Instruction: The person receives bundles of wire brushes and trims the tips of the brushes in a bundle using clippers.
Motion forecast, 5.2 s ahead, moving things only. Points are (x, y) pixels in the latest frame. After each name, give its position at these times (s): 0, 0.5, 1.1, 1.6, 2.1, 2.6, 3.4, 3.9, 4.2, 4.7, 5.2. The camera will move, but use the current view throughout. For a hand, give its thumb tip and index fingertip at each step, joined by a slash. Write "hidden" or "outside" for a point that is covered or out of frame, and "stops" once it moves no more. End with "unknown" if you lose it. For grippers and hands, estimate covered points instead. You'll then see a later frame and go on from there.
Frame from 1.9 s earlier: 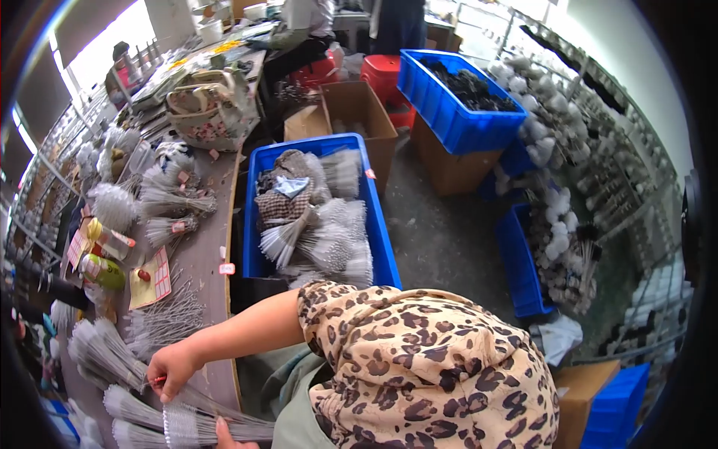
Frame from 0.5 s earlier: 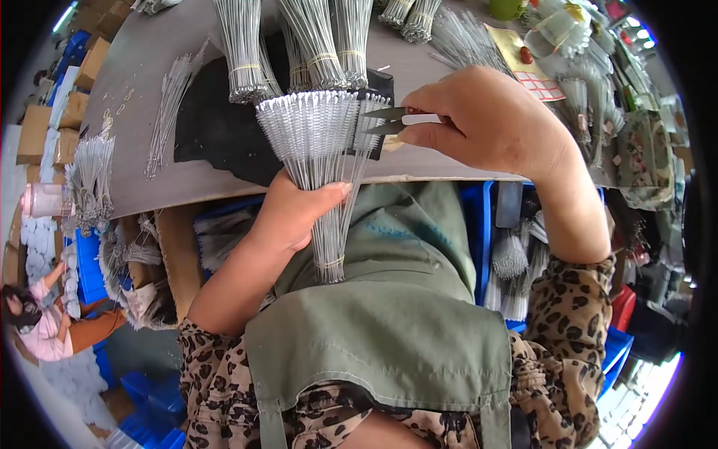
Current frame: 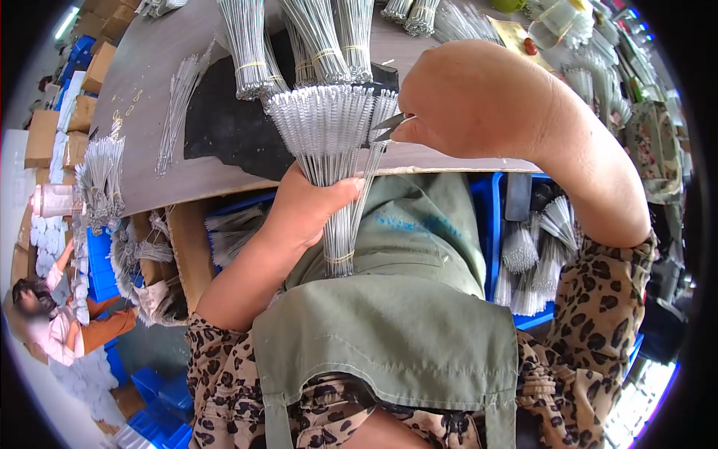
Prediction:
banded bundle of white wire brushes: (334, 161) (335, 162) (352, 158) (339, 179) (341, 181) (342, 180) (338, 182) (339, 184) (342, 183) (338, 182) (335, 183)
red-handled clippers: (399, 123) (391, 124) (369, 96) (353, 76) (365, 88) (363, 89) (360, 92) (353, 100) (360, 92) (367, 89) (360, 91)
left hand: (358, 181)/(356, 163) (358, 182)/(357, 163) (371, 180)/(370, 160) (346, 195)/(346, 175) (350, 198)/(352, 184) (350, 199)/(352, 183) (344, 200)/(342, 181) (339, 202)/(337, 173) (347, 202)/(346, 175) (349, 198)/(352, 186) (346, 197)/(345, 184)
right hand: (405, 130)/(436, 110) (401, 120)/(434, 115) (315, 14)/(333, 26) (346, 115)/(349, 110) (348, 128)/(350, 115) (349, 128)/(364, 117) (353, 126)/(335, 112) (348, 136)/(336, 122) (347, 127)/(345, 114) (351, 129)/(349, 112) (360, 128)/(347, 110)

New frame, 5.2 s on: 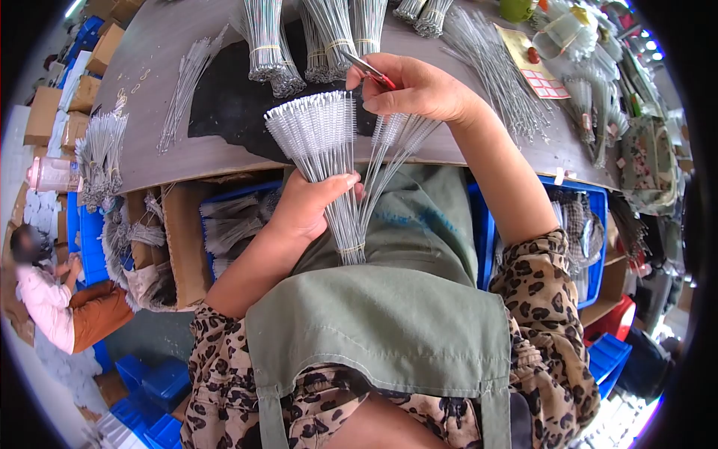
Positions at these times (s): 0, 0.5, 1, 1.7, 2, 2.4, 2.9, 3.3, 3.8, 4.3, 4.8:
banded bundle of white wire brushes: (340, 163) (344, 161) (343, 162) (341, 164) (344, 164) (347, 165) (346, 164) (345, 164) (346, 165) (312, 165) (295, 168)
red-handled clippers: (374, 74) (377, 68) (382, 77) (387, 79) (386, 75) (382, 76) (385, 71) (375, 69) (372, 79) outside (342, 12)
single thin wire brush: hidden hidden hidden hidden hidden hidden hidden hidden hidden (271, 44) (200, 78)
left hand: (349, 178)/(349, 167) (352, 179)/(353, 164) (352, 178)/(354, 167) (350, 182)/(351, 164) (351, 183)/(352, 163) (350, 182)/(348, 161) (347, 182)/(345, 162) (345, 180)/(344, 161) (346, 181)/(345, 162) (326, 181)/(332, 168) (315, 183)/(317, 172)
right hand: (370, 109)/(358, 92) (365, 108)/(372, 98) (374, 112)/(377, 101) (373, 109)/(381, 105) (378, 105)/(368, 94) (375, 106)/(365, 95) (373, 98)/(361, 95) (365, 97)/(358, 96) (357, 110)/(358, 107) outside (207, 8)/(225, 19)

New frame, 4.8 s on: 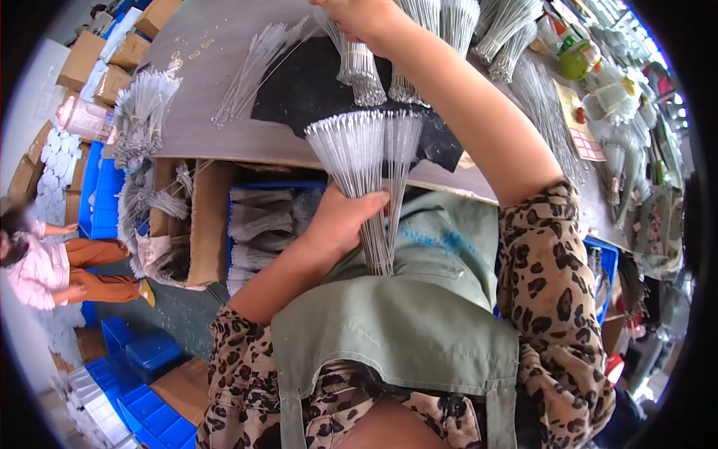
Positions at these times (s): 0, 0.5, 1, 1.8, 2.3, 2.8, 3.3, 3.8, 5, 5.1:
banded bundle of white wire brushes: (368, 178) (394, 184) (401, 184) (412, 182) (410, 180) (414, 178) (414, 178) (413, 177) (426, 181) (426, 181)
red-handled clippers: (448, 45) (414, 100) (431, 103) (462, 114) (527, 103) (463, 209) (460, 195) (460, 195) (473, 186) (473, 187)
left hand: (385, 197)/(387, 187) (397, 199)/(399, 189) (406, 200)/(407, 194) (414, 199)/(415, 192) (425, 200)/(426, 184) (430, 197)/(432, 181) (430, 196)/(433, 182) (429, 193)/(433, 191) (435, 201)/(440, 199) (436, 201)/(441, 198)
right hand: outside/(325, 11) (405, 130)/(409, 122) (421, 132)/(418, 123) (445, 143)/(448, 131) (535, 86)/(492, 91) (475, 197)/(451, 231) (473, 192)/(449, 221) (472, 191)/(451, 222) (481, 188)/(467, 218) (480, 187)/(467, 217)

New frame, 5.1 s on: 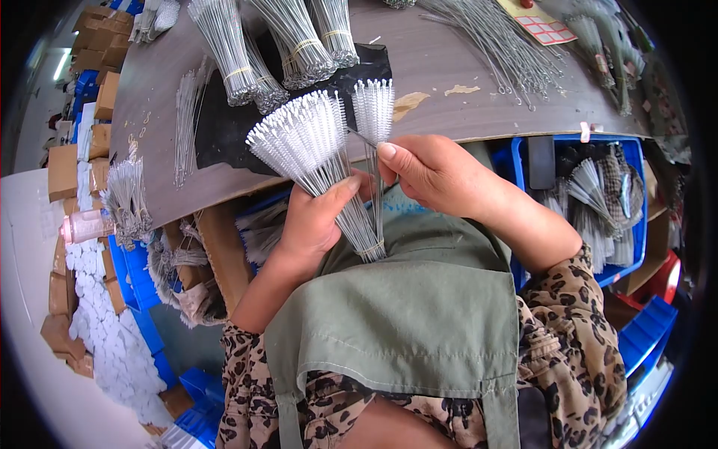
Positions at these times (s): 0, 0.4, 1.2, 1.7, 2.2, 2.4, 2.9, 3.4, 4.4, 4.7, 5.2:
red-handled clippers: (379, 148) (361, 118) (325, 64) (324, 68) (323, 72) (320, 69) (306, 32) (382, 117) (314, 79) (294, 69) (324, 80)
left hand: (354, 179)/(363, 173) (360, 183)/(356, 161) (342, 185)/(342, 174) (343, 185)/(343, 173) (344, 185)/(341, 173) (340, 183)/(339, 170) (351, 180)/(355, 165) (352, 177)/(355, 163) (361, 181)/(362, 165) (351, 188)/(350, 173) (342, 190)/(344, 174)
right hand: (382, 147)/(394, 182) (333, 23)/(334, 43) (328, 115)/(333, 99) (319, 115)/(320, 99) (318, 119)/(328, 105) (315, 117)/(321, 105) (302, 67)/(314, 71) (394, 126)/(396, 99) (305, 51)/(318, 48) (281, 96)/(304, 90) (319, 123)/(321, 106)

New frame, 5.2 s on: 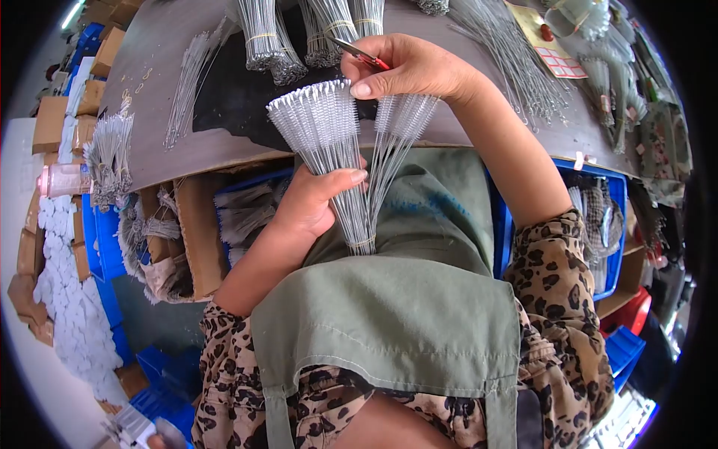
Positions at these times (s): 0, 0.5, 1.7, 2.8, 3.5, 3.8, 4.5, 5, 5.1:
banded bundle of white wire brushes: (350, 153) (349, 152) (348, 152) (348, 153) (340, 153) (333, 154) (336, 152) (344, 148) (341, 148)
red-handled clippers: (367, 58) (371, 65) (369, 57) (364, 63) (358, 57) (354, 55) (358, 53) outside (412, 19)
right hand: (353, 98)/(355, 84) (354, 98)/(368, 85) (351, 95)/(359, 85) (350, 100)/(350, 86) (347, 94)/(346, 84) (349, 92)/(341, 83) (348, 88)/(343, 80) outside/(355, 17) (422, 28)/(388, 42)

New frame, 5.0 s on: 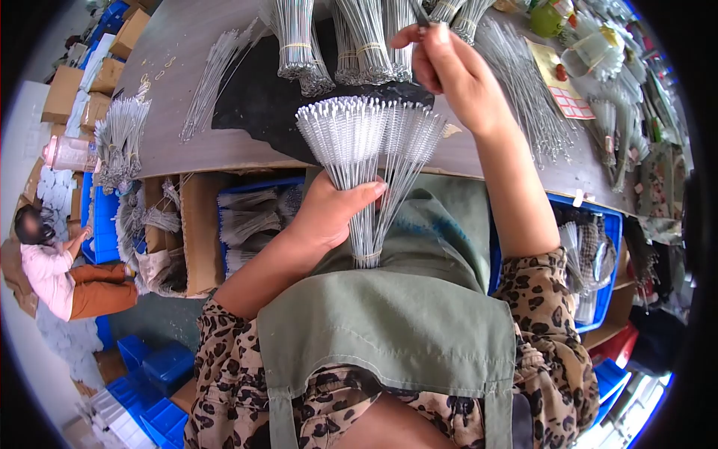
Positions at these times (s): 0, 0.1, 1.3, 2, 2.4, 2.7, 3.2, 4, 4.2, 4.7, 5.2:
banded bundle of white wire brushes: (367, 167) (363, 167) (364, 166) (384, 163) (366, 171) (361, 172) (347, 174) (356, 176) (363, 166) (345, 186) (371, 183)
red-handled clippers: (426, 25) (456, 62) (418, 159) (394, 102) (380, 73) (380, 75) (374, 77) (369, 77) (366, 58) (366, 81) (380, 83)
left hand: (378, 185)/(379, 173) (375, 185)/(375, 174) (377, 186)/(377, 173) (396, 184)/(397, 166) (370, 186)/(371, 175) (366, 186)/(364, 175) (368, 189)/(369, 177) (374, 198)/(377, 161) (381, 180)/(381, 150) (358, 190)/(364, 175) (372, 188)/(379, 177)
right hand: (429, 29)/(398, 45) (466, 74)/(429, 77) (425, 165)/(421, 183) (360, 17)/(372, 40) (364, 107)/(373, 102) (366, 112)/(377, 108) (366, 118)/(378, 106) (367, 120)/(376, 97) (362, 102)/(372, 80) (361, 121)/(382, 108) (377, 125)/(375, 113)

